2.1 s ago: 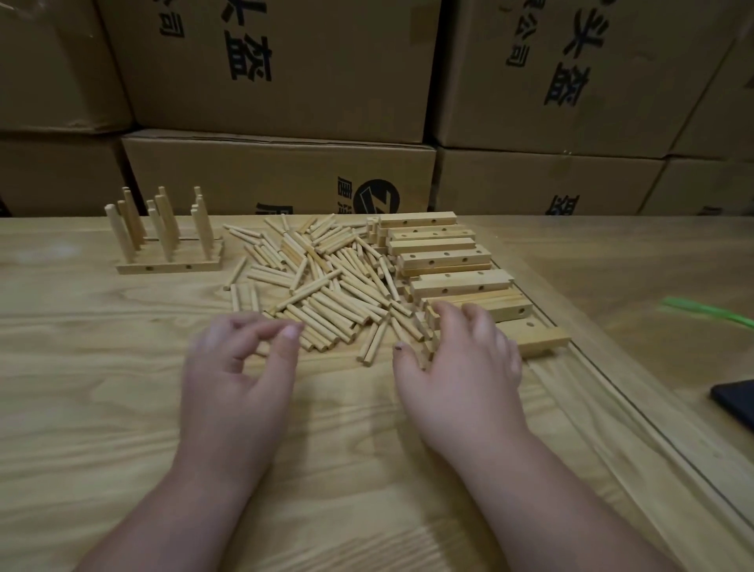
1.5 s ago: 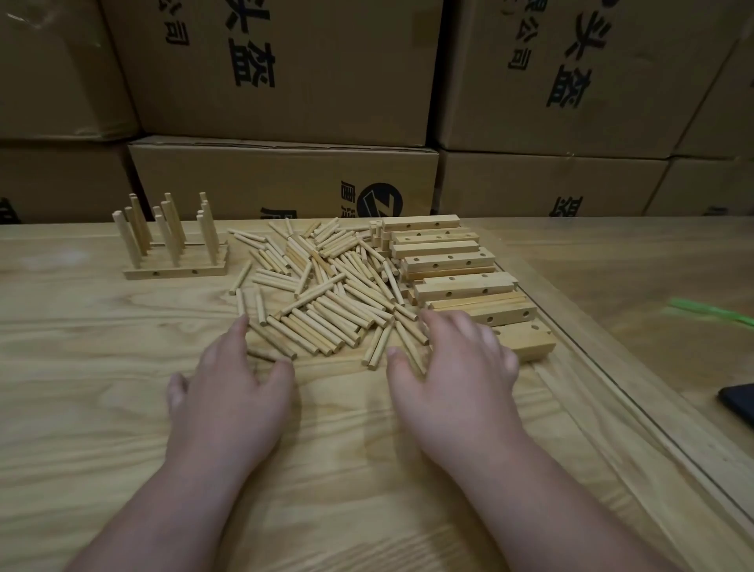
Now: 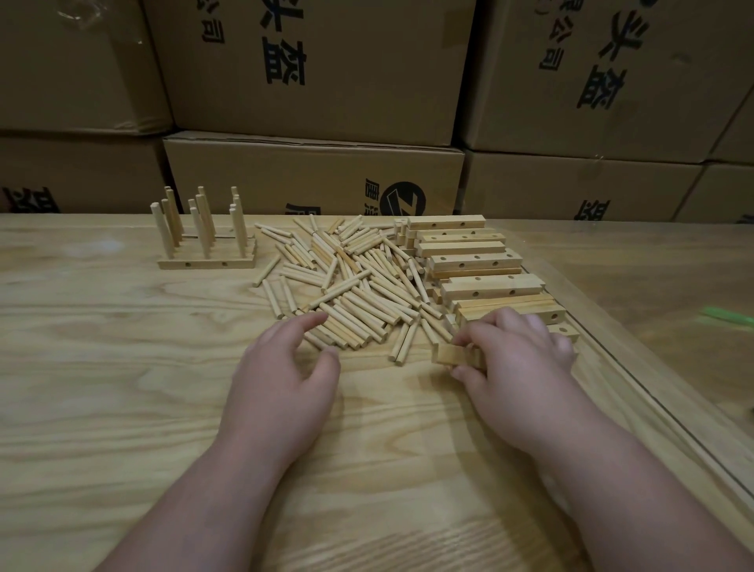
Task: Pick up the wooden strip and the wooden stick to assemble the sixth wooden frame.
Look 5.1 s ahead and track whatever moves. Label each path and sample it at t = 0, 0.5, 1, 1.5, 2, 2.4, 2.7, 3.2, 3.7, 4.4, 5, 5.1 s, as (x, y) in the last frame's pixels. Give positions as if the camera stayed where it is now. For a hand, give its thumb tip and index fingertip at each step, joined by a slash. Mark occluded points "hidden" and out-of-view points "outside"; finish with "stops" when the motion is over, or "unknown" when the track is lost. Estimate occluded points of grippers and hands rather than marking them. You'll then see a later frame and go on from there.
wooden strip with holes: (462, 354) (378, 354) (333, 323) (331, 338) (329, 364) (329, 366) (329, 365) (329, 366) (324, 361) (330, 368) (317, 382) (311, 389)
round wooden stick: hidden hidden hidden hidden hidden hidden hidden hidden (401, 373) (365, 358) (405, 337) (398, 336)
round wooden stick: hidden hidden hidden hidden hidden hidden hidden hidden (387, 373) (366, 379) (344, 384) (341, 393)
left hand: (329, 345)/(328, 307) (381, 357)/(381, 336) (310, 312)/(324, 303) (303, 301)/(313, 304) (324, 311)/(301, 307) (319, 306)/(325, 306) (317, 309)/(322, 303) (319, 309)/(326, 307) (307, 305)/(323, 309) (320, 306)/(346, 306) (321, 312)/(334, 328) (317, 316)/(330, 332)
right hand: (448, 359)/(449, 338) (377, 371)/(370, 338) (373, 351)/(362, 356) (414, 357)/(384, 337) (352, 372)/(359, 365) (365, 365)/(369, 330) (369, 377)/(386, 325) (362, 381)/(380, 390) (395, 374)/(408, 380) (360, 371)/(364, 362) (383, 347)/(382, 308) (378, 349)/(381, 303)

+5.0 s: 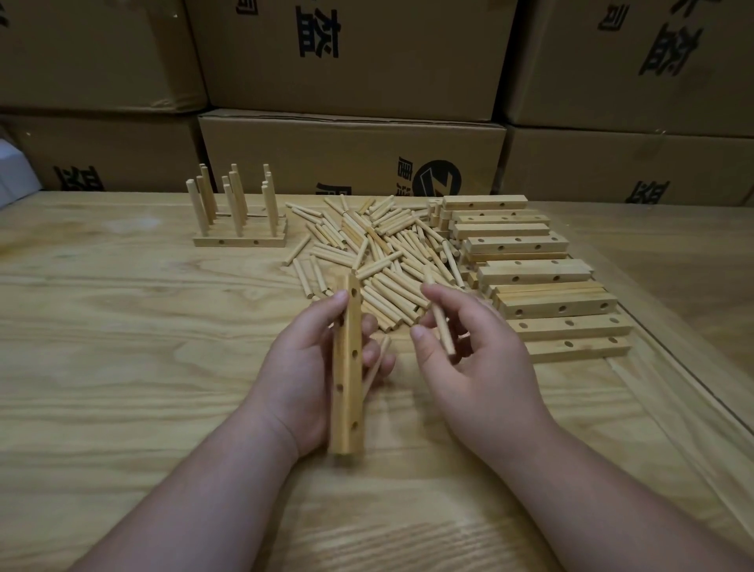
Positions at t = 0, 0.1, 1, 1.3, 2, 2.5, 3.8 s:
wooden strip with holes: (348, 363) (341, 370) (357, 390) (354, 391) (342, 378) (336, 364) (336, 367)
round wooden stick: (441, 321) (433, 319) (430, 327) (431, 326) (368, 279) (367, 277) (369, 287)
round wooden stick: (376, 367) (372, 376) (383, 394) (382, 399) (377, 382) (399, 339) (384, 340)
left hand: (353, 291)/(367, 309) (349, 295)/(362, 312) (370, 296)/(399, 342) (371, 296)/(399, 349) (336, 284)/(371, 317) (316, 280)/(348, 308) (315, 280)/(350, 305)
right hand: (417, 330)/(417, 289) (412, 332)/(417, 284) (418, 325)/(418, 327) (420, 319)/(423, 328) (400, 344)/(391, 359) (439, 311)/(430, 317) (424, 324)/(414, 327)

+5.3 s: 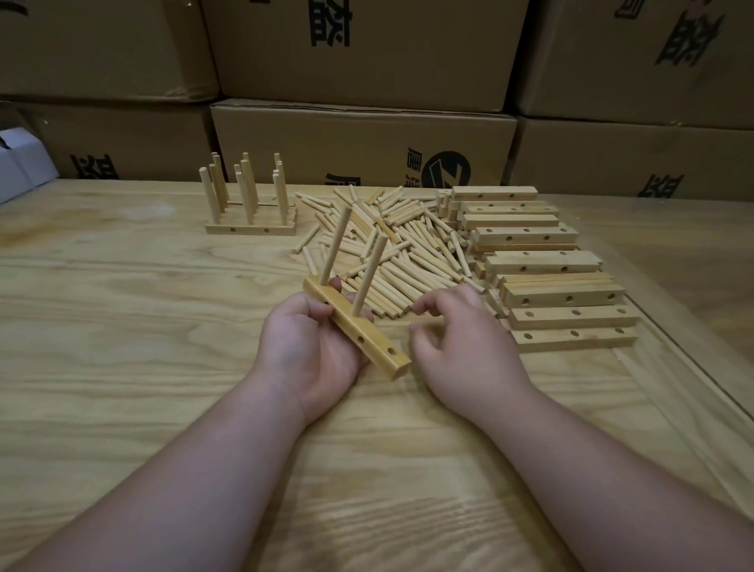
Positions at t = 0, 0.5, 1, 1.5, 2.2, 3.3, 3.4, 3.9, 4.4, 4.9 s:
wooden strip with holes: (357, 328) (363, 317) (326, 298) (317, 302) (320, 301) (308, 294) (309, 294) (313, 291) (322, 298) (322, 298)
round wooden stick: (336, 244) (349, 238) (333, 218) (314, 224) (326, 222) (309, 214) (310, 214) (328, 215) (329, 219) (305, 212)
round wooden stick: (369, 275) (386, 266) (351, 256) (331, 258) (341, 261) (333, 256) (334, 256) (349, 261) (350, 261) (327, 248)
round wooden stick: hidden hidden hidden hidden (399, 303) (358, 306) (360, 307) (358, 312) (373, 310) (353, 294)
round wooden stick: hidden hidden hidden hidden (407, 297) (402, 263) (403, 263) (389, 269) (442, 225) (395, 273)
left hand: (337, 307)/(345, 281) (350, 298)/(358, 273) (312, 270)/(342, 272) (306, 278)/(332, 274) (307, 272)/(332, 270) (292, 264)/(334, 277) (292, 264)/(335, 275) (297, 259)/(335, 277) (304, 267)/(335, 264) (304, 279)/(343, 272)
right hand: (410, 323)/(411, 310) (398, 315)/(407, 291) (412, 309)/(421, 295) (393, 314)/(404, 316) (418, 310)/(424, 319) (410, 282)/(400, 286) (409, 282)/(401, 289) (397, 286)/(393, 294) (440, 260)/(418, 256) (410, 289)/(402, 281)

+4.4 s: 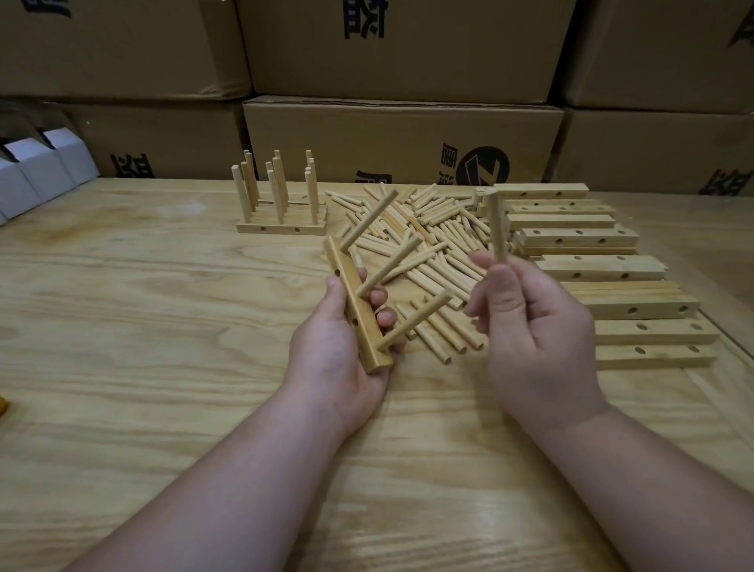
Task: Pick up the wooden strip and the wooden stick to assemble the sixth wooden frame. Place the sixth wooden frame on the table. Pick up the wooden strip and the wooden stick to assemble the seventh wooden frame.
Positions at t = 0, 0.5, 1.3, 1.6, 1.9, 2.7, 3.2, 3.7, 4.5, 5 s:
wooden strip with holes: (358, 304) (359, 305) (357, 292) (354, 289) (357, 241) (277, 233) (270, 231) (279, 234) stops
round wooden stick: (369, 219) (345, 212) (347, 199) (344, 194) (349, 145) (238, 197) stops
round wooden stick: (389, 265) (366, 251) (388, 242) (393, 242) (407, 196) (277, 198) stops
round wooden stick: (413, 320) (393, 302) (440, 290) (442, 295) (461, 250) (316, 201) stops
round wooden stick: (497, 228) (437, 278) hidden hidden hidden hidden hidden hidden hidden hidden
left hand: (338, 270)/(371, 267) (338, 283)/(380, 276) (328, 267)/(360, 250) (329, 267)/(360, 252) (339, 263)/(384, 265) (336, 279)/(372, 301) (332, 281)/(371, 302) (340, 272)/(378, 293) (399, 277)/(423, 306) (375, 285)/(423, 309)
right hand: (495, 267)/(467, 262) (453, 296)/(443, 286) (384, 356)/(414, 344) (391, 358)/(418, 353) (419, 304)/(422, 287) (315, 232)/(323, 236) (310, 229)/(324, 236) (385, 234)/(395, 268) (450, 351)/(481, 378) (446, 342)/(481, 371)

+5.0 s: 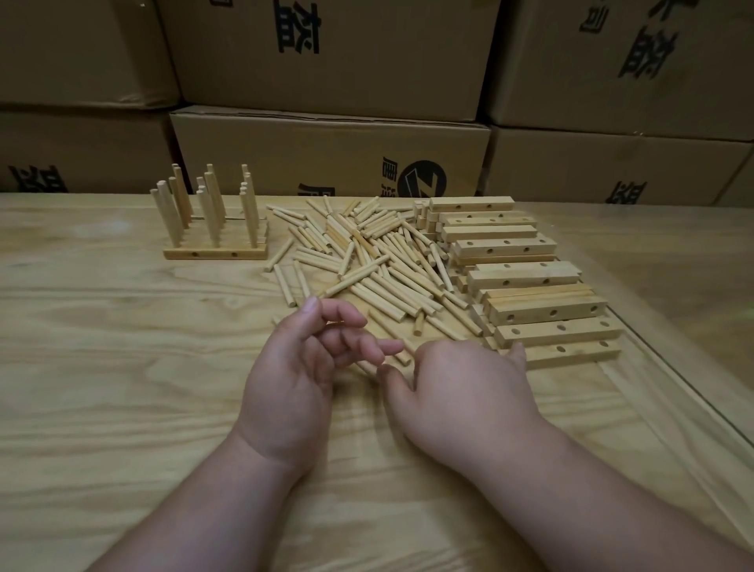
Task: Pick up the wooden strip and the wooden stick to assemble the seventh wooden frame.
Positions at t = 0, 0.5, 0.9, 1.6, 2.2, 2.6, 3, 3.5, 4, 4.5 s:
pale wooden strip with holes: (568, 353) (547, 364) (478, 358) (425, 354) (337, 312) (306, 308) (326, 315) (327, 349) (348, 359) (354, 358)
round wooden stick: hidden hidden hidden hidden hidden (375, 353) (389, 318) (408, 291) (395, 277) (400, 281)
left hand: (311, 307)/(361, 328) (308, 307)/(364, 330) (302, 306)/(356, 327) (389, 328)/(383, 297) (326, 297)/(342, 294) (278, 287)/(306, 281) (309, 291)/(334, 289) (301, 287)/(339, 301) (333, 295)/(366, 302) (343, 296)/(374, 298)
right hand: (387, 357)/(422, 382) (375, 346)/(392, 371) (468, 374)/(460, 349) (398, 292)/(409, 294) (397, 305)/(394, 276) (375, 361)/(361, 336) (391, 321)/(389, 310) (425, 287)/(427, 274) (414, 282)/(415, 268) (421, 283)/(415, 273)

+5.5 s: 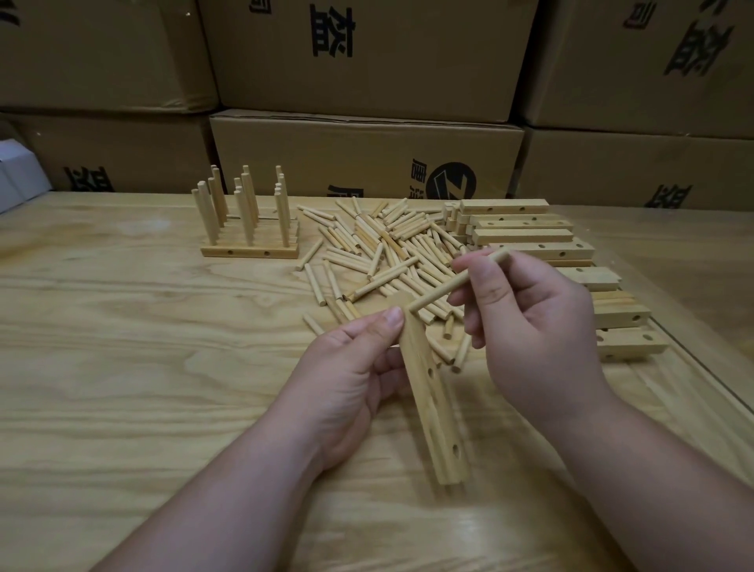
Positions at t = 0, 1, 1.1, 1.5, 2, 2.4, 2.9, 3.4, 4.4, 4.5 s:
pale wooden strip with holes: (429, 392) (432, 380) (432, 382) (434, 385) (429, 384) (420, 361) (373, 329) (353, 330) (358, 326) (360, 326)
round wooden stick: (457, 281) (460, 285) (460, 283) (459, 285) (459, 290) (467, 277) (373, 229) (370, 234) (417, 254) (418, 253)
left hand: (404, 314)/(431, 325) (404, 319)/(424, 317) (406, 319)/(426, 317) (405, 319)/(426, 317) (403, 318)/(418, 317) (399, 312)/(418, 309) (355, 297)/(385, 296) (341, 297)/(373, 298) (354, 282)/(373, 300) (356, 282)/(373, 301)
right hand: (476, 259)/(450, 269) (478, 269)/(455, 272) (480, 267)/(455, 272) (478, 269)/(453, 275) (476, 278)/(452, 281) (489, 264)/(461, 265) (422, 338)/(431, 328) (433, 329)/(437, 328) (435, 313)/(429, 311) (428, 312)/(429, 309)

